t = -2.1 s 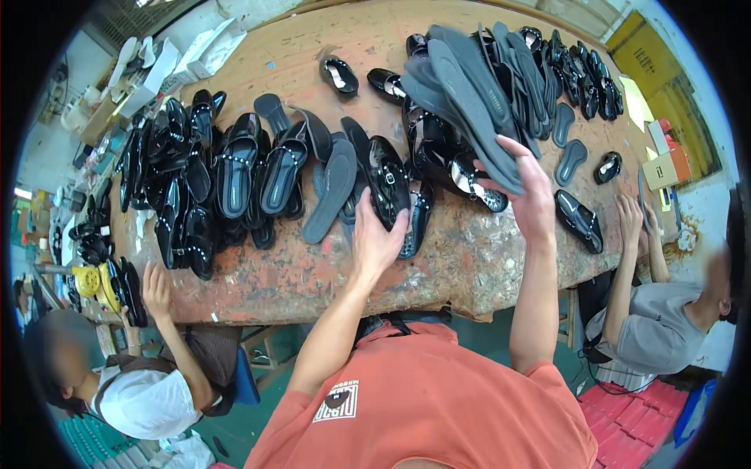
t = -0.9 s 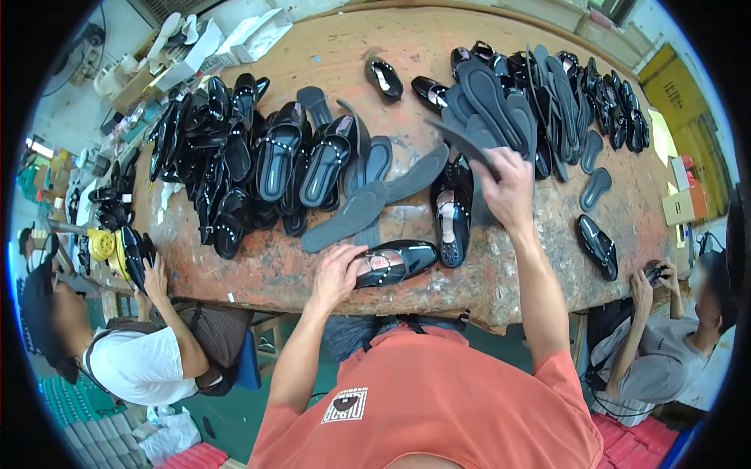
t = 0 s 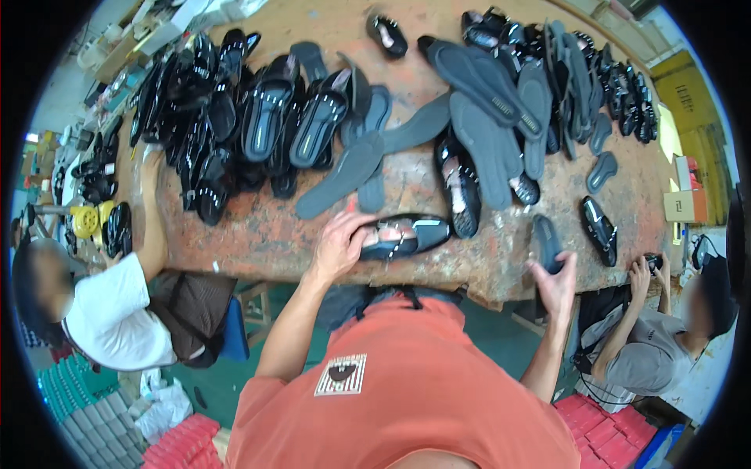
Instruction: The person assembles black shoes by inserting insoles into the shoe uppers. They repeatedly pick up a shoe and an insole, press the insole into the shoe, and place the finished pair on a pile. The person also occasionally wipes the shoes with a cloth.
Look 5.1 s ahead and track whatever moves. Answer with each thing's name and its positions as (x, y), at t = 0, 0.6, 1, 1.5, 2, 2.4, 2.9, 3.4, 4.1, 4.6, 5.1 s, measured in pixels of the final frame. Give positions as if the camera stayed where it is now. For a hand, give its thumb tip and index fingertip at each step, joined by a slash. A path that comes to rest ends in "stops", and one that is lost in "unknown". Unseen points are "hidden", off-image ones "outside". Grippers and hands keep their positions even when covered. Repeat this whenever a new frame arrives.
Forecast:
glossy black studded shoe: (399, 237) (407, 244) (384, 249) (382, 248) (382, 246) (389, 247) (402, 244) (399, 236) (396, 243) (403, 246) (403, 250)
dark gray insole: (547, 249) (407, 242) (377, 247) (372, 246) (374, 242) (381, 245) (407, 241) (400, 237) (394, 244) (402, 247) (399, 250)
left hand: (366, 226)/(371, 216) (372, 226)/(374, 216) (342, 262)/(341, 244) (347, 259)/(342, 242) (355, 249)/(345, 244) (354, 243)/(345, 240) (369, 280)/(397, 241) (371, 277)/(399, 247) (371, 289)/(401, 240) (385, 290)/(415, 249) (403, 280)/(420, 252)
right hand: (537, 263)/(556, 256) (434, 259)/(423, 242) (407, 255)/(397, 242) (400, 253)/(390, 244) (398, 253)/(384, 242) (409, 258)/(409, 220) (427, 254)/(433, 223) (409, 251)/(400, 227) (419, 264)/(422, 213) (424, 263)/(423, 205) (428, 262)/(418, 210)

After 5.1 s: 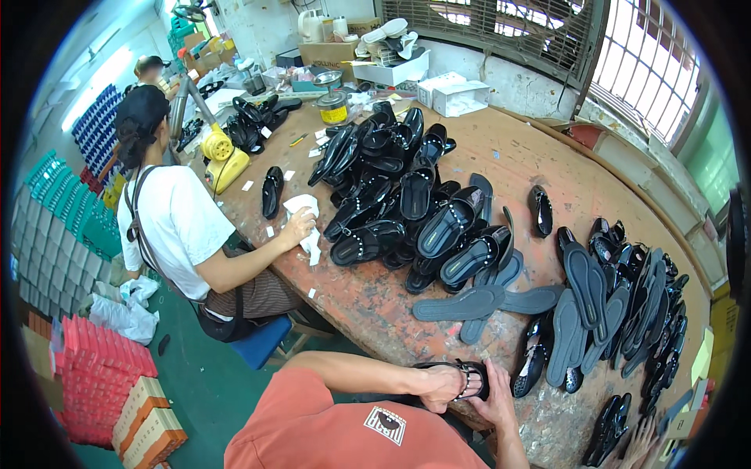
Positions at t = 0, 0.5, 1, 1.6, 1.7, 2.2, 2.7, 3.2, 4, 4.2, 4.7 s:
glossy black studded shoe: (464, 381) (465, 378) (454, 362) (486, 377) (491, 379) (386, 193) (425, 195) (425, 195) hidden hidden hidden
dark gray insole: (460, 380) (462, 378) (448, 359) (415, 279) (409, 266) (380, 200) (421, 200) (421, 200) hidden hidden hidden
glossy black studded shoe: (534, 355) (534, 355) (534, 355) (534, 355) (534, 355) (534, 355) (534, 355) (471, 366) (454, 373) stops
dark gray insole: (460, 306) (460, 306) (460, 306) (460, 306) (460, 306) (456, 300) (453, 294) (531, 387) (448, 370) stops
left hand: (445, 403)/(471, 390) (445, 402)/(474, 385) (436, 373)/(446, 333) (507, 386)/(531, 368) (482, 366)/(497, 350) (364, 208)/(364, 205) (458, 330)/(457, 330) (453, 350)/(458, 343) (416, 364)/(419, 353) (425, 368)/(420, 354) (428, 368)/(422, 354)
right hand: (470, 400)/(491, 359) (471, 397)/(491, 358) (467, 398)/(475, 382) (477, 409)/(478, 400) (476, 411)/(478, 404) (448, 315)/(446, 299) (465, 310)/(462, 295) (519, 413)/(538, 398) (465, 386)/(462, 372) (464, 384)/(459, 369) (471, 392)/(479, 365)

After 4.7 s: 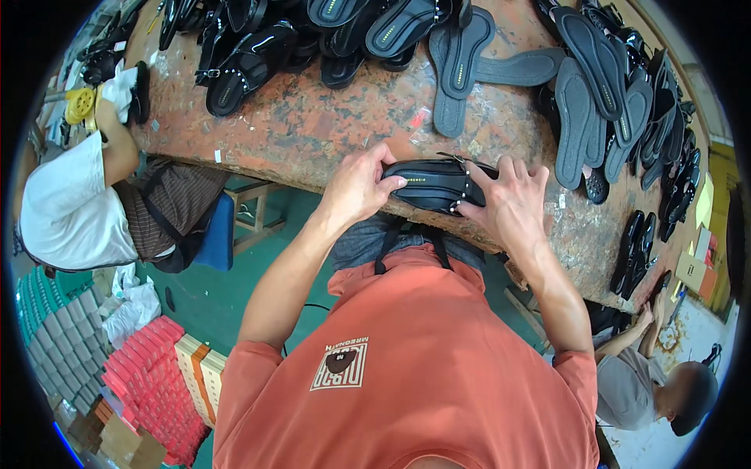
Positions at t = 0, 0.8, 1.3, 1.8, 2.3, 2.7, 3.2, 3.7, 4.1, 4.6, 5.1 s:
glossy black studded shoe: (446, 188) (460, 190) (463, 187) (466, 185) (468, 187) (459, 169) (547, 197) (572, 214) (454, 180) (455, 172) (453, 174)
dark gray insole: (437, 183) (460, 184) (455, 183) (463, 185) (464, 186) (441, 163) (441, 170) (442, 177) stops
left hand: (400, 185)/(386, 169) (414, 220)/(448, 196) (401, 213)/(442, 200) (425, 224)/(472, 199) (444, 219)/(477, 197) (404, 180)/(406, 126) (547, 210)/(590, 171) (563, 219)/(607, 188) (415, 162)/(417, 142) (441, 149)/(428, 139) (444, 170)/(435, 146)
right hand: (470, 206)/(471, 167) (471, 199)/(474, 183) (464, 213)/(462, 188) (472, 216)/(502, 150) (474, 214)/(498, 149) (482, 218)/(486, 183) (518, 226)/(519, 221) (514, 229)/(513, 208) (493, 219)/(480, 196) (471, 205)/(480, 167) (472, 166)/(471, 162)

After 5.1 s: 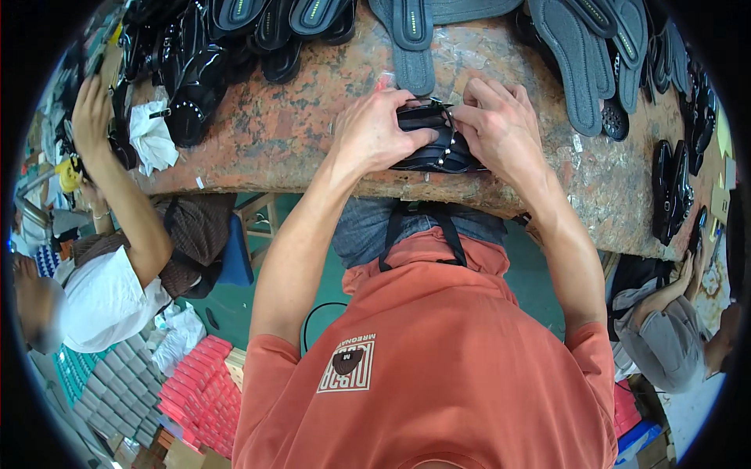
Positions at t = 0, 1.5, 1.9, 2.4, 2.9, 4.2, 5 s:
glossy black studded shoe: (437, 138) (395, 129) (141, 20) hidden hidden hidden hidden
dark gray insole: (429, 145) (378, 143) (143, 27) hidden hidden hidden hidden
glossy black studded shoe: (613, 118) (613, 118) (613, 118) (613, 118) (578, 78) (442, 162) (427, 163)
dark gray insole: (568, 64) (570, 41) outside (514, 122) (669, 232) (431, 156) (417, 159)
dark gray insole: hidden hidden hidden (474, 13) outside stops
left hand: (429, 136)/(414, 112) (358, 111)/(350, 108) (248, 2)/outside (461, 16)/(452, 23) (599, 134)/(556, 111) (355, 156)/(355, 135) (386, 167)/(368, 153)
right hand: (460, 124)/(458, 119) (565, 78)/(591, 52) (532, 67)/(531, 34) (532, 133)/(549, 114) (660, 278)/(671, 211) (466, 173)/(459, 154) (451, 175)/(442, 156)

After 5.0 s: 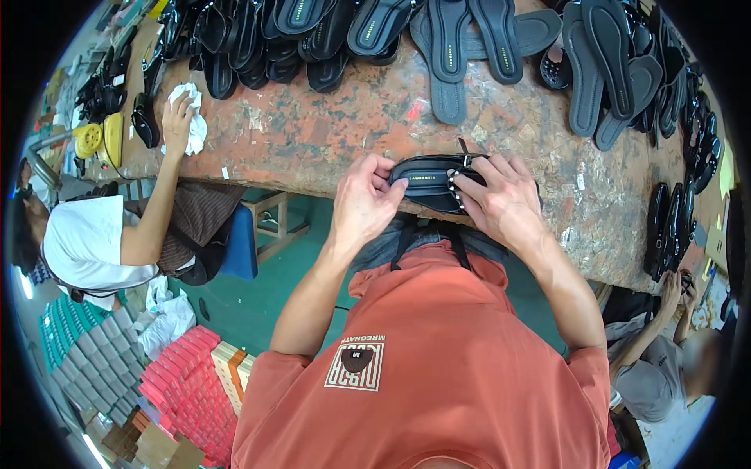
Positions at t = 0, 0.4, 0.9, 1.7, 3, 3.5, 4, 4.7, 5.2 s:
glossy black studded shoe: (448, 184) (452, 186) (471, 186) (486, 188) (188, 22) (189, 6) hidden hidden hidden
dark gray insole: (437, 179) (447, 180) (464, 184) (484, 186) (183, 32) hidden hidden hidden hidden
dark gray insole: (498, 35) (498, 35) (498, 35) (498, 35) (496, 15) (573, 19) (554, 190) (505, 182) (440, 178)
glossy black studded shoe: (555, 66) (555, 66) (555, 66) (555, 66) hidden hidden (545, 28) (471, 184) (451, 185)
left hand: (407, 183)/(391, 168) (418, 189)/(410, 169) (424, 217)/(456, 187) (455, 230)/(502, 198) (181, 72)/(155, 80) (471, 76)/(469, 54) (503, 20)/(492, 20) (392, 169)/(386, 155) (403, 189)/(396, 170)
right hand: (465, 198)/(460, 179) (478, 202)/(484, 165) (467, 213)/(474, 182) (502, 208)/(523, 142) (484, 36)/(504, 5) (579, 44)/(561, 29) (545, 220)/(572, 196) (531, 209)/(524, 189) (476, 197)/(468, 181)

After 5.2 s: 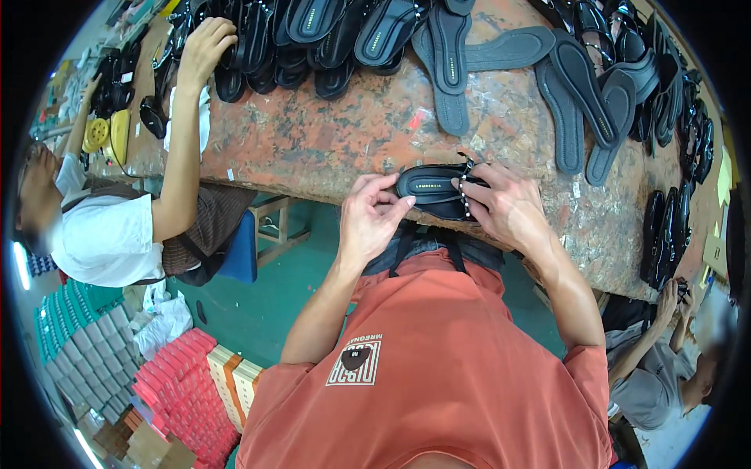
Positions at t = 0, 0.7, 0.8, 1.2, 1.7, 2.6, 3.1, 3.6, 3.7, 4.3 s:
dark gray insole: (440, 186) (463, 190) (471, 191) (478, 187) (488, 195) hidden hidden hidden hidden hidden
glossy black studded shoe: (451, 193) (462, 191) (468, 192) (479, 188) (490, 194) (397, 172) hidden hidden hidden outside
left hand: (404, 197)/(397, 178) (438, 237)/(463, 202) (432, 232)/(469, 199) (428, 227)/(459, 206) (453, 231)/(498, 198) (402, 169)/(386, 143) (472, 89)/(438, 45) (524, 124)/(545, 84) (527, 130)/(546, 92) (293, 48)/(268, 37)
right hand: (474, 205)/(466, 190) (489, 205)/(491, 168) (502, 201)/(514, 171) (478, 213)/(482, 187) (500, 223)/(520, 158) (439, 181)/(446, 165) (438, 135)/(430, 116) (488, 173)/(482, 144) (480, 178)/(473, 149) (440, 42)/(463, 32)

